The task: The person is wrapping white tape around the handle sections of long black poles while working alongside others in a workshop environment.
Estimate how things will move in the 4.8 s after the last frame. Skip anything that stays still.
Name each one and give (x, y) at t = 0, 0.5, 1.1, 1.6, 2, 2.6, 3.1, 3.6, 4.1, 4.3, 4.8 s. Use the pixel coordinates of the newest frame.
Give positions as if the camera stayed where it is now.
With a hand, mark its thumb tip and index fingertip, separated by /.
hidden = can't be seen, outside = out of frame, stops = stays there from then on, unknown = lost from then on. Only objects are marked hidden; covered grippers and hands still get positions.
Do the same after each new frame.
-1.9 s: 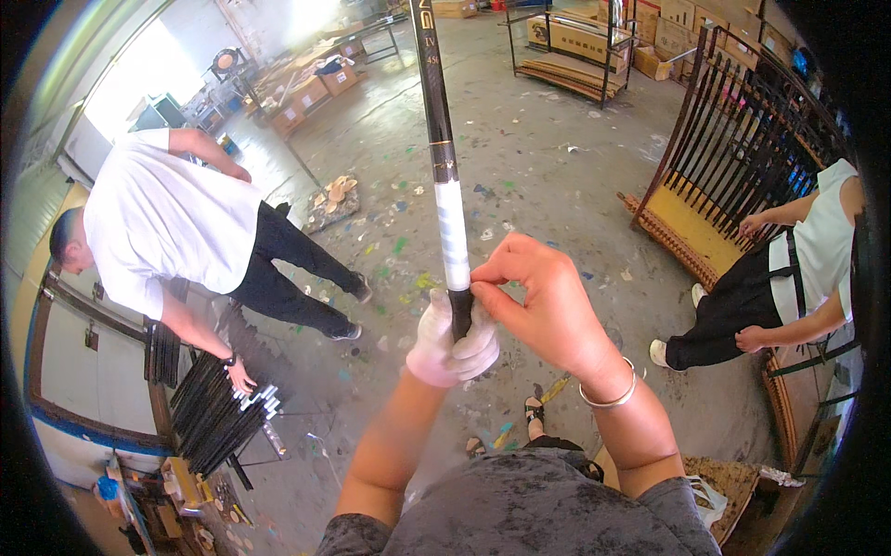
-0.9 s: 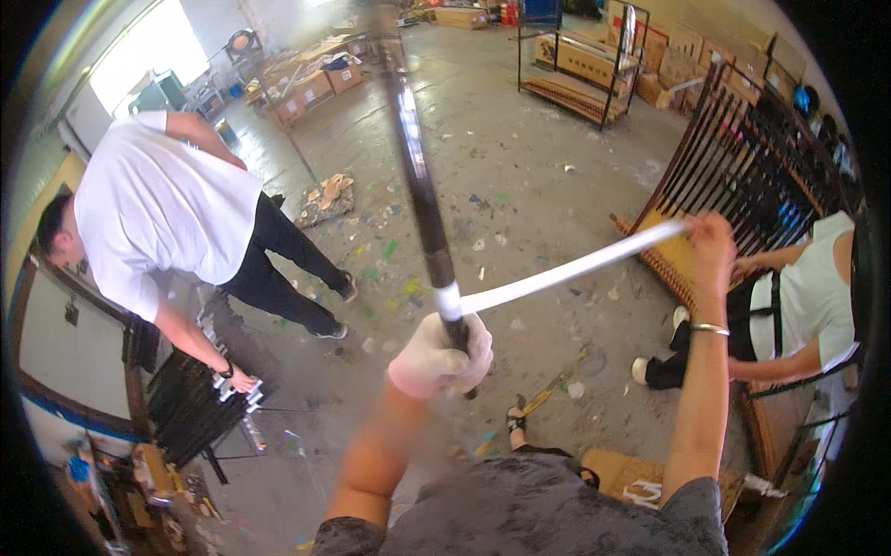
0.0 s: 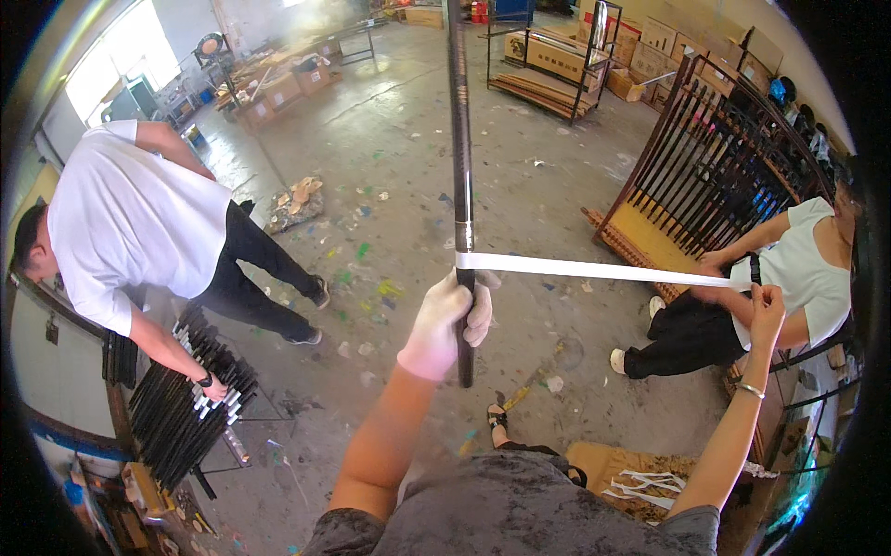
long black pole: (462, 174) (468, 174) (483, 163) (459, 162) (467, 239) (675, 307) (699, 234) hidden hidden hidden hidden
white tape strip: (610, 271) (626, 272) (633, 282) (621, 292) (659, 445) (680, 481) (677, 478) (677, 478) hidden hidden hidden
left hand: (477, 294)/(485, 290) (479, 278)/(480, 273) (488, 261)/(493, 261) (468, 253)/(466, 249) (489, 269)/(490, 275) (666, 274)/(674, 281) (676, 268)/(684, 279) (443, 385)/(444, 385) (417, 427)/(415, 417) (403, 431)/(399, 421) (407, 425)/(410, 413)
right hand: (757, 286)/(760, 296) (778, 296)/(779, 308) (789, 329)/(791, 338) (775, 358)/(778, 367) (724, 470)/(731, 474) (693, 517)/(701, 519) (714, 509)/(724, 511) (735, 460)/(746, 461) (567, 451)/(574, 453) (567, 445)/(570, 448) (573, 406)/(575, 409)

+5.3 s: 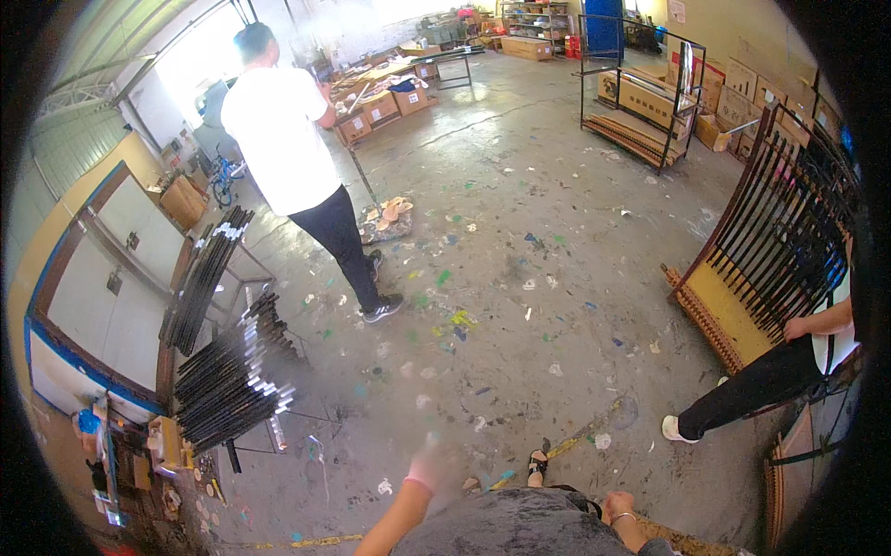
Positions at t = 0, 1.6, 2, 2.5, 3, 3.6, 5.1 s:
long black pole: hidden hidden hidden hidden (314, 147) (314, 147) (547, 200)
white tape strip: hidden hidden hidden hidden (355, 171) (355, 171) (483, 255)
left hand: (439, 446)/(447, 443) (448, 445)/(454, 443) (448, 438)/(460, 439) (452, 441)/(461, 442) (459, 451)/(460, 447) (444, 411)/(440, 403) (481, 302)/(486, 314)
right hand: (608, 492)/(607, 499) (599, 496)/(599, 499) (604, 496)/(603, 498) (605, 497)/(603, 501) (607, 492)/(606, 497) (611, 487)/(610, 489) (574, 378)/(575, 365)

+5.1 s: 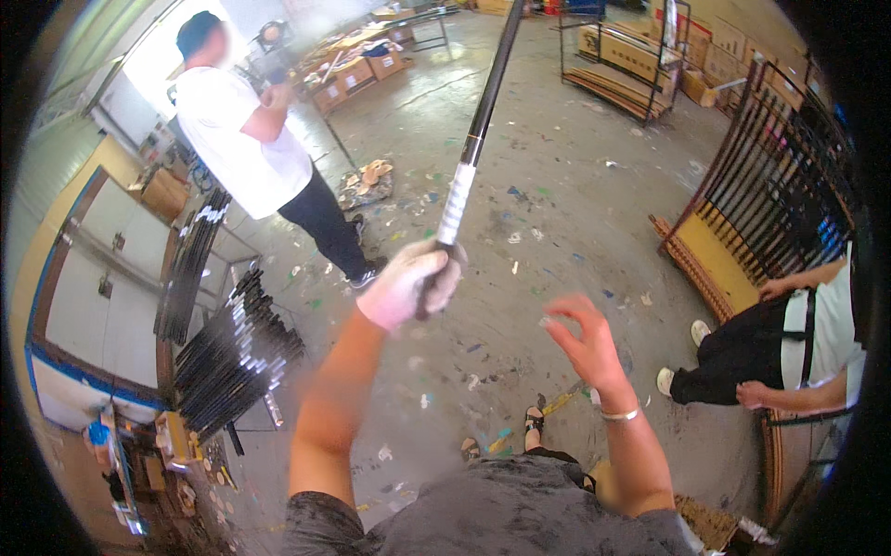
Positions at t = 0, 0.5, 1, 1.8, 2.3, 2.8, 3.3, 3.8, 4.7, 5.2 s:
long black pole: (482, 118) (523, 162) (490, 165) (463, 187) (469, 178) (502, 179) (533, 188) (528, 282) (725, 295) hidden
white tape strip: (455, 204) (506, 238) (502, 239) (637, 283) (662, 290) (670, 303) (667, 330) (655, 490) (672, 525) hidden
left hand: (448, 250)/(455, 263) (500, 295)/(505, 295) (514, 305)/(507, 291) (493, 310)/(506, 310) (505, 290)/(513, 292) (517, 279)/(523, 281) (526, 281)/(530, 286) (532, 305)/(534, 310) (733, 291)/(741, 301) (509, 366)/(512, 355)
right hand: (558, 331)/(558, 316) (518, 291)/(518, 282) (541, 317)/(554, 301) (755, 318)/(760, 328) (790, 349)/(792, 358) (802, 384)/(802, 393) (788, 420)/(787, 430) (706, 526)/(711, 533) outside (666, 468)/(680, 465)

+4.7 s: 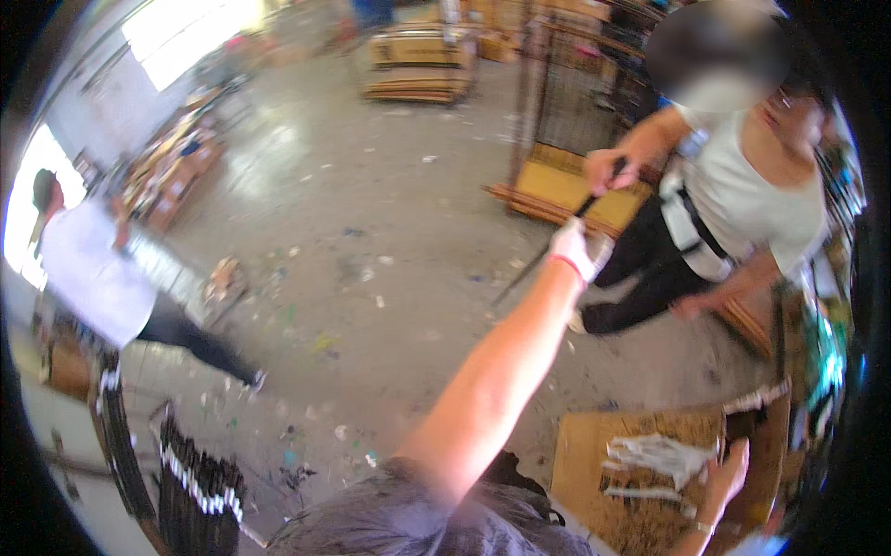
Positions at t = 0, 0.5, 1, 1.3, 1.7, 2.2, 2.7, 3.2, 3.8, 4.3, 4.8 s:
long black pole: hidden hidden hidden hidden hidden (112, 268) (112, 268) (112, 268) (228, 198) (258, 221) (253, 228)
white tape strip: hidden hidden hidden hidden hidden (140, 293) (140, 293) (140, 293) (173, 318) (285, 303) (290, 311)
left hand: (572, 222)/(586, 225) (396, 407)/(394, 394) (336, 500)/(344, 492) (347, 472)/(349, 465) (363, 476)/(363, 467) (357, 466)/(368, 459) (320, 449)/(312, 445) (178, 390)/(148, 374) (171, 351)/(157, 356) (291, 365)/(290, 354) (305, 367)/(297, 356)
right hand: (717, 462)/(741, 443) (609, 405)/(622, 395) (537, 422)/(544, 423) (521, 385)/(523, 387) (545, 422)/(549, 429) (539, 409)/(541, 412) (544, 417)/(546, 423) (544, 412)/(546, 415) (537, 406)/(543, 406) (291, 357)/(287, 344) (294, 363)/(294, 362)

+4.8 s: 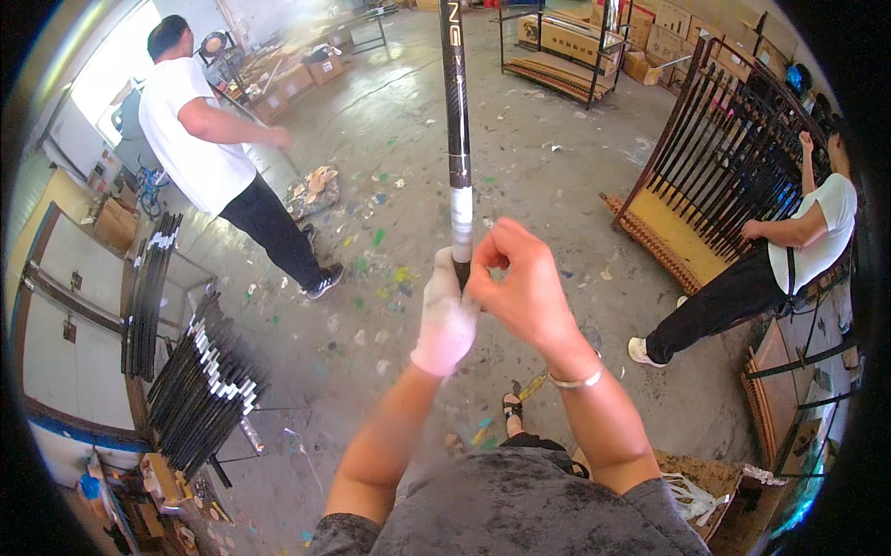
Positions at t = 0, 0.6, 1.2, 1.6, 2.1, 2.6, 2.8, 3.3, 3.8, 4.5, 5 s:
long black pole: (458, 132) (496, 137) (507, 136) (484, 135) (488, 141) (518, 168) (475, 157) (467, 158) (446, 263) (681, 288) (703, 247)
white tape strip: (461, 222) (489, 235) (501, 242) (490, 243) (495, 245) (619, 262) (602, 262) (624, 268) (673, 372) (711, 477) hidden
left hand: (480, 275)/(475, 262) (494, 282)/(490, 269) (511, 281)/(503, 267) (513, 285)/(501, 273) (514, 300)/(513, 282) (491, 341)/(483, 332) (454, 286)/(479, 295) (475, 260)/(486, 268) (468, 274)/(469, 286) (680, 275)/(687, 277) (707, 252)/(714, 261)
right hand: (489, 265)/(492, 263) (505, 277)/(509, 272) (522, 269)/(522, 263) (518, 273)/(516, 263) (541, 286)/(544, 269) (739, 247)/(741, 253) (728, 291)/(731, 294) (766, 317)/(765, 322) (728, 411)/(732, 415) (718, 512)/(725, 518) (732, 499)/(746, 495)

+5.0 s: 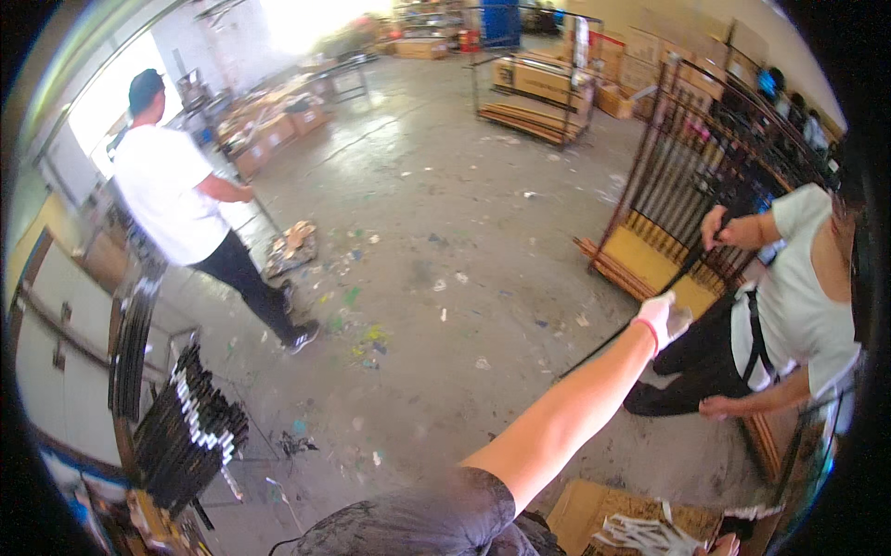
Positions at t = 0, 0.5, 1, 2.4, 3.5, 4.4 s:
long black pole: hidden hidden (206, 194) (358, 171) (415, 225) (465, 265)
white tape strip: hidden hidden (226, 231) (251, 266) (416, 315) (591, 350)
left hand: (671, 294)/(680, 302) (455, 408)/(460, 411) (343, 464)/(342, 456) (231, 295)/(218, 293) (408, 379)/(411, 371) (406, 438)/(406, 430)
right hand: (717, 537)/(733, 532) (616, 468)/(627, 461) (571, 484)/(575, 486) (572, 478)/(576, 474) (418, 367)/(417, 365) (720, 325)/(723, 333)

